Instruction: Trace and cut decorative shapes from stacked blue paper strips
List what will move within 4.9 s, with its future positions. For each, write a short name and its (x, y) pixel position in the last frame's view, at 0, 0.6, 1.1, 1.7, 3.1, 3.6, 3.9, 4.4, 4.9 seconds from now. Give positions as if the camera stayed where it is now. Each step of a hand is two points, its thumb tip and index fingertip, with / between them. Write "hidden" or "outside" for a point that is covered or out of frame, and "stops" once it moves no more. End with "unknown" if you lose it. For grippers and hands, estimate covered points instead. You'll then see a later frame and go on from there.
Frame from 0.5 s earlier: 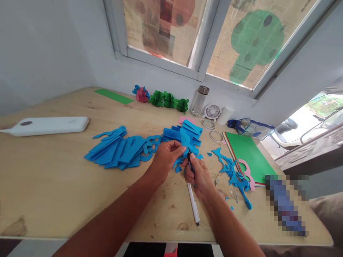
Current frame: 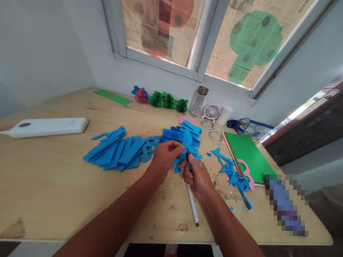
folded blue paper piece: (187, 141) (189, 141) (190, 142) (191, 144) (193, 147) stops
left hand: (188, 146)/(183, 151) (187, 148)/(183, 153) (187, 148)/(184, 154) (186, 148)/(182, 153) (187, 151)/(183, 154) stops

